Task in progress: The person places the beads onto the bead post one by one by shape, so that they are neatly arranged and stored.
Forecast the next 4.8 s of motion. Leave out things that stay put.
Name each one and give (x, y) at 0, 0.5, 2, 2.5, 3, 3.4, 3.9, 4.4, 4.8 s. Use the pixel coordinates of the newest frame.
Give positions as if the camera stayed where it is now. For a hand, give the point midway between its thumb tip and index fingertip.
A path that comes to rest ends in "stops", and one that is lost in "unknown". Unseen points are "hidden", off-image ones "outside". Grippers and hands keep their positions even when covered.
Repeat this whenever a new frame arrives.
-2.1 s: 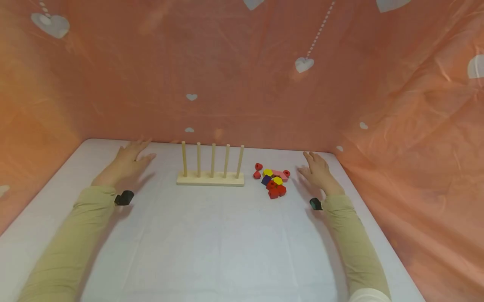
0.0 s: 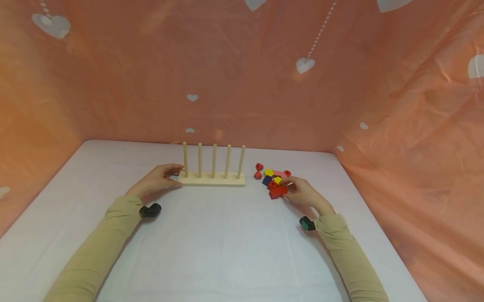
wooden five-peg bead stand: (213, 179) (213, 179) (213, 179) (215, 180) (217, 183) (218, 186) (217, 185) (223, 186) (223, 186)
red hexagonal bead: (283, 190) (282, 191) (254, 152) (225, 144) (206, 143) (192, 144) (187, 147) (186, 155) (186, 165)
right hand: (279, 191) (279, 192) (249, 155) (220, 144) (202, 143) (190, 143) (184, 147) (184, 154) (187, 164)

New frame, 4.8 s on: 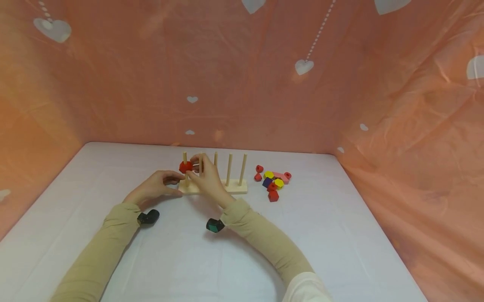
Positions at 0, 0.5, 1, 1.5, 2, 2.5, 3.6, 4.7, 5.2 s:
red hexagonal bead: (185, 167) (187, 181) stops
right hand: (185, 166) (188, 181) (191, 181) (204, 184) (240, 182) (279, 177) (280, 181) (273, 185) (272, 184)

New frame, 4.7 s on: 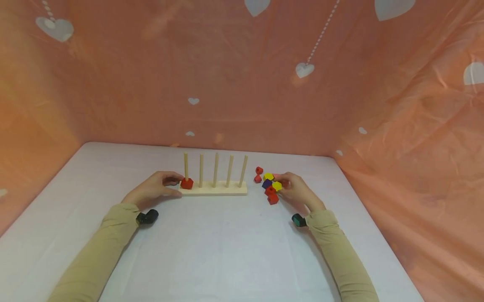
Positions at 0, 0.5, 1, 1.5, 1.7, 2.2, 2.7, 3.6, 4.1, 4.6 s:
yellow hexagonal bead: (277, 186) (277, 186) (274, 154) (237, 134) (219, 132) (186, 144) (183, 150) (185, 158) (186, 175) (186, 178)
right hand: (273, 186) (272, 186) (271, 154) (234, 135) (217, 132) (182, 144) (179, 148) (184, 156) (185, 172) (187, 175)

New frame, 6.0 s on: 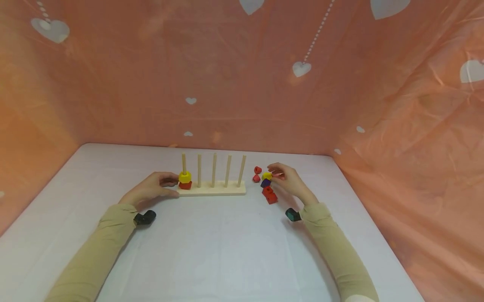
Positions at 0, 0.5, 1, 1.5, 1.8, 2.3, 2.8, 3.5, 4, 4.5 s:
yellow hexagonal bead: (267, 176) (267, 176) (267, 176) (266, 176) (265, 176) (267, 164) (262, 142) (212, 133) (182, 147) (180, 149)
right hand: (266, 174) (265, 175) (264, 176) (261, 178) (262, 177) (265, 163) (260, 141) (211, 133) (179, 145) (176, 148)

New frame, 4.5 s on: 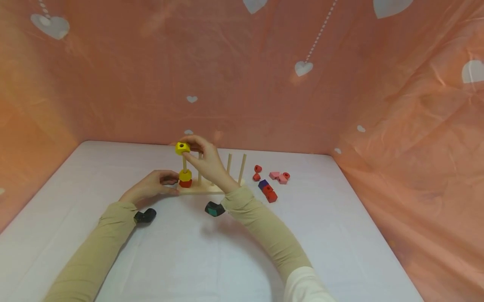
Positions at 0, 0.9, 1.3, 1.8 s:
yellow hexagonal bead: (182, 148) (184, 161) (185, 169) (185, 169)
right hand: (178, 147) (183, 160) (184, 167) (196, 176)

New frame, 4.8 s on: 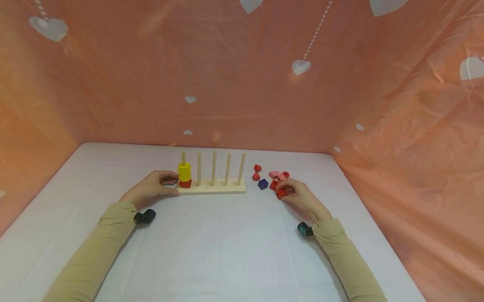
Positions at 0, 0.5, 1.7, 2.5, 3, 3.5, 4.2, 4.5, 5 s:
red cube bead: (281, 194) (275, 174) (205, 145) (198, 150) (198, 154) (199, 164) (199, 179) stops
right hand: (276, 194) (271, 175) (201, 145) (194, 150) (195, 153) (196, 162) (197, 179) (198, 180) (202, 179)

